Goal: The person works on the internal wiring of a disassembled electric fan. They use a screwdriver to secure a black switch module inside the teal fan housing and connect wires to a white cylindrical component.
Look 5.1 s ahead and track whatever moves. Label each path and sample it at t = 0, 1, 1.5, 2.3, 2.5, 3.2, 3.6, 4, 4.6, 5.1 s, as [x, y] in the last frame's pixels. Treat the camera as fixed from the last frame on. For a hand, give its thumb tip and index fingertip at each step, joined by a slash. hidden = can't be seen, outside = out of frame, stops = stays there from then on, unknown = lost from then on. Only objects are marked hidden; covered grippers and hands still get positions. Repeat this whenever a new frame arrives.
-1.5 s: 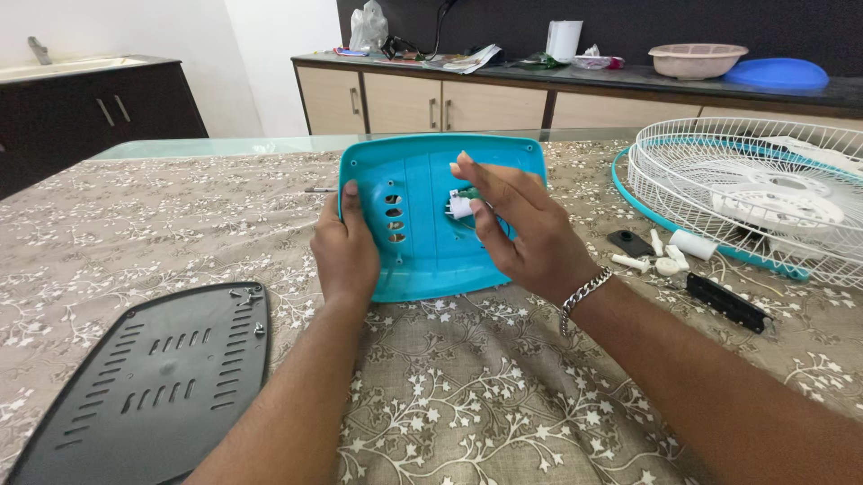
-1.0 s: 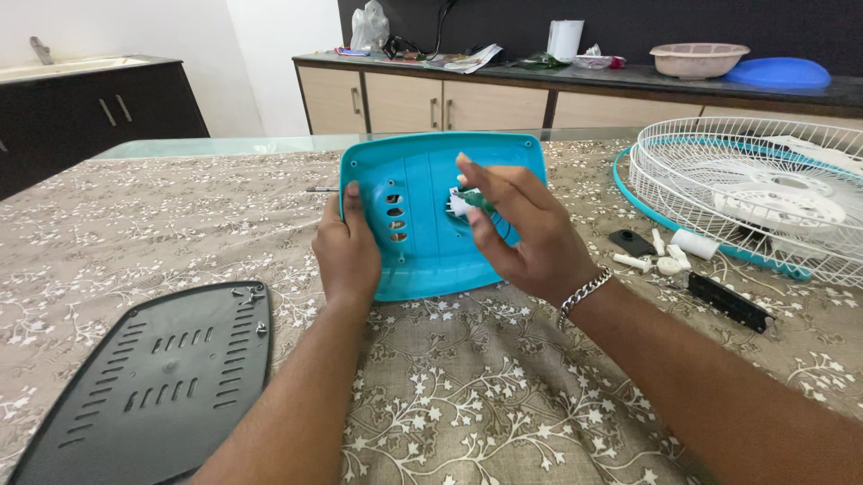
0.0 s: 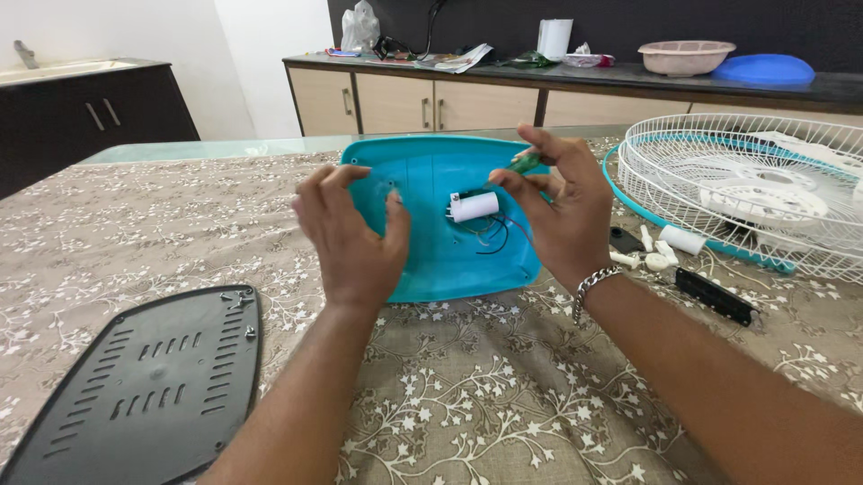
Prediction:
green screwdriver: [520, 163] [496, 208] [463, 204] [472, 234] [474, 228] [480, 207] [485, 194] [630, 238] [608, 286] [592, 302]
left hand: [390, 200]/[359, 171] [460, 224]/[449, 192] [461, 226]/[450, 190] [455, 228]/[448, 191] [459, 223]/[448, 189] [450, 219]/[445, 189] [464, 223]/[445, 183] [300, 178]/[276, 179] [323, 237]/[295, 227] [253, 341]/[237, 314]
right hand: [500, 178]/[518, 134] [483, 217]/[481, 198] [484, 221]/[468, 188] [461, 236]/[455, 199] [470, 219]/[464, 194] [468, 233]/[443, 215] [482, 199]/[500, 161] [594, 187]/[588, 196] [572, 271]/[574, 264] [564, 267]/[575, 248]

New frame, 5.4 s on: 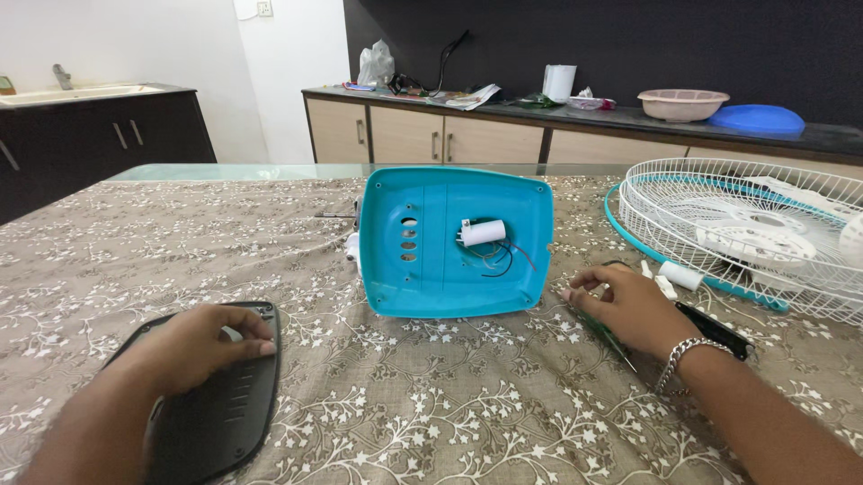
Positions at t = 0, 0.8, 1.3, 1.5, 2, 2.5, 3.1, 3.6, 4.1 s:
teal fan base housing: [456, 242] [456, 242] [462, 241] [479, 238] stops
black switch module with white buttons: [715, 331] [713, 331] [653, 247] [602, 216] [455, 245] [449, 244] [445, 242] [438, 243] [436, 244]
left hand: [269, 350]/[268, 343] [322, 279]/[295, 255] [409, 244]/[397, 233] [426, 242]/[410, 232] [409, 229]/[423, 237] [450, 266]/[428, 233] [441, 256]/[431, 234] [428, 255]/[405, 230] [281, 287]/[264, 293]
right hand: [568, 299]/[577, 292] [684, 328]/[712, 307] [680, 231]/[655, 251] [618, 196]/[587, 209] [447, 245]/[453, 226] [444, 242]/[452, 228] [451, 253]/[456, 241] [451, 263]/[456, 243] [458, 257]/[464, 256]

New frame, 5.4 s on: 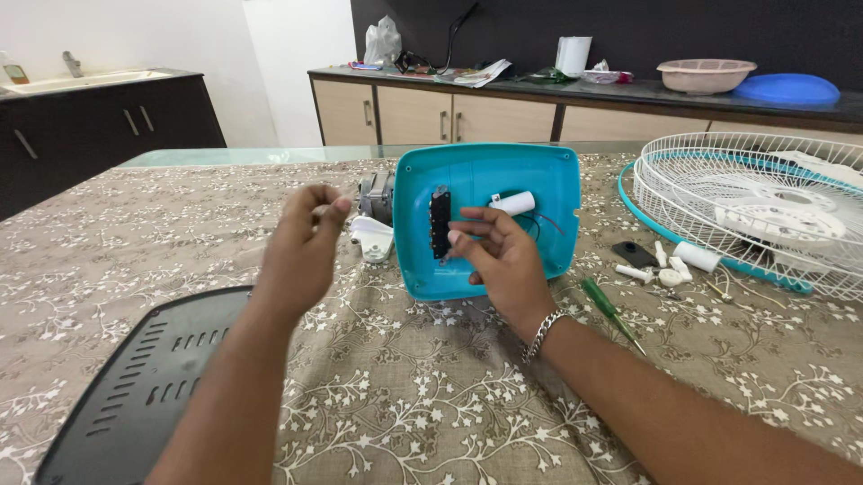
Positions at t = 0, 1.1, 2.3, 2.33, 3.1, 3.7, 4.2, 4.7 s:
small metal screw: hidden [460, 223] hidden hidden [458, 227] [445, 256] [446, 255] [457, 220]
left hand: [345, 201]/[343, 211] [456, 235]/[449, 217] [442, 196]/[425, 187] [442, 197]/[425, 187] [443, 200]/[425, 187] [444, 205]/[426, 182] [449, 205]/[432, 184] [448, 209]/[425, 189]
right hand: [458, 237]/[462, 219] [477, 226]/[464, 220] [456, 247]/[450, 235] [457, 246]/[451, 235] [468, 231]/[457, 229] [456, 253]/[448, 253] [457, 250]/[450, 249] [465, 224]/[462, 222]

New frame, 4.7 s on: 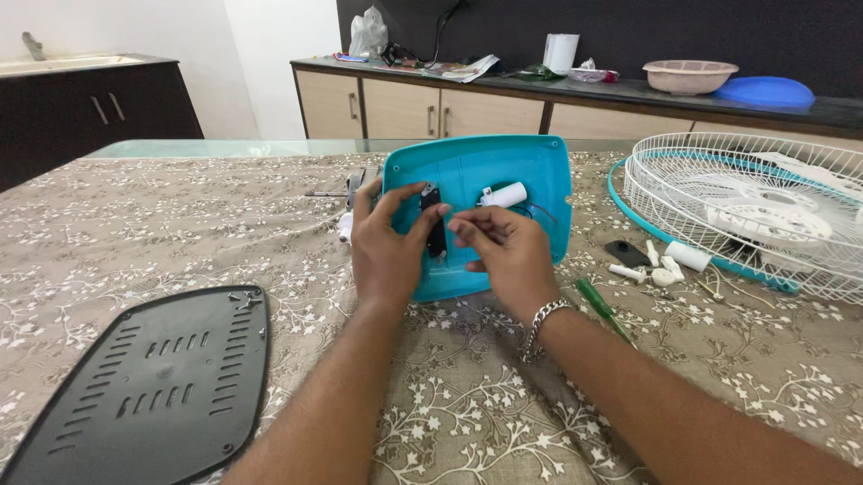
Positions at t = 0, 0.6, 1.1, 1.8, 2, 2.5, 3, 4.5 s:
small metal screw: [449, 220] [431, 188] [426, 188] [427, 188] [427, 189] [432, 189] [424, 189] hidden
right hand: [458, 224]/[454, 222] [442, 193]/[437, 185] [432, 185]/[430, 182] [433, 188]/[434, 186] [432, 188]/[433, 186] [441, 189]/[440, 186] [435, 190]/[434, 187] [426, 189]/[437, 187]

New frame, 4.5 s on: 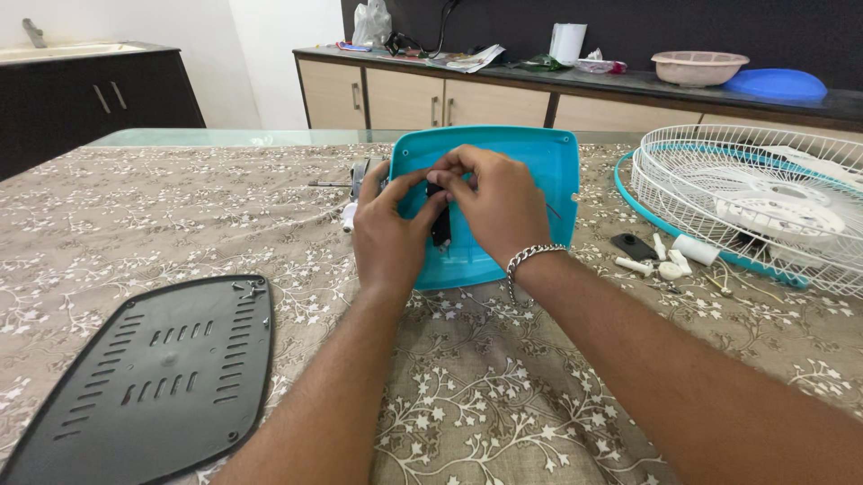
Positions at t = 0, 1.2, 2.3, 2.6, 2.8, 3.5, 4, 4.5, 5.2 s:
green screwdriver: hidden [610, 304] [553, 179] [491, 145] [482, 158] [477, 174] [476, 174] [472, 176] [468, 178]
left hand: [446, 196]/[424, 172] [443, 179]/[432, 166] [445, 186]/[424, 163] stops
right hand: [434, 176]/[444, 174] [530, 212]/[549, 228] [541, 192]/[540, 184] [477, 156]/[476, 139] [463, 167]/[471, 150] [464, 184]/[469, 165] [460, 182]/[469, 165] [458, 185]/[463, 166] [453, 188]/[461, 167]

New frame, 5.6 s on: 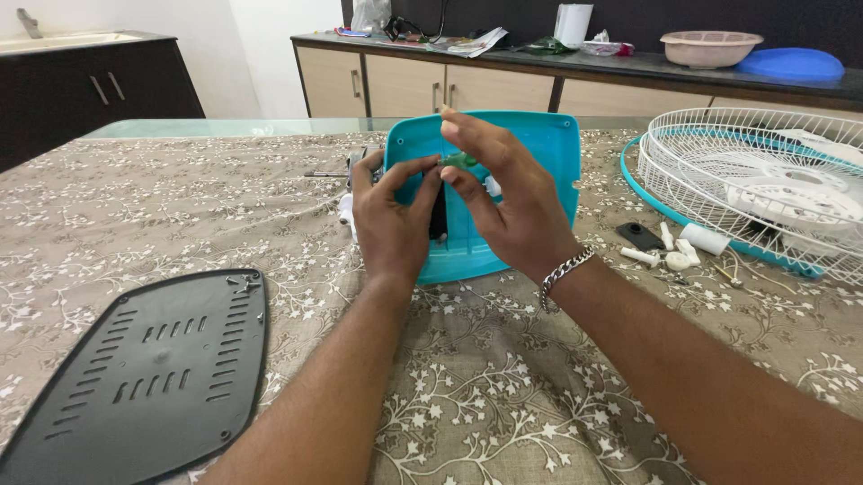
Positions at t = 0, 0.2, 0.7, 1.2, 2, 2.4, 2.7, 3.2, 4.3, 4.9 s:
green screwdriver: [458, 162] [453, 162] [445, 166] hidden hidden [446, 161] hidden hidden [505, 167] [492, 244]
left hand: [440, 174]/[429, 157] [439, 175]/[424, 155] [439, 175]/[421, 156] [440, 180]/[422, 158] [447, 185]/[433, 160] [437, 181]/[423, 160] [441, 184]/[423, 158] [438, 179]/[422, 161] [420, 150]/[396, 143] [255, 329]/[251, 307]
right hand: [448, 179]/[451, 129] [443, 174]/[436, 127] [447, 177]/[430, 135] [448, 178]/[429, 144] [453, 169]/[433, 127] [454, 176]/[438, 129] [435, 187]/[418, 149] [441, 188]/[419, 152] [487, 177]/[479, 156] [467, 254]/[465, 239]

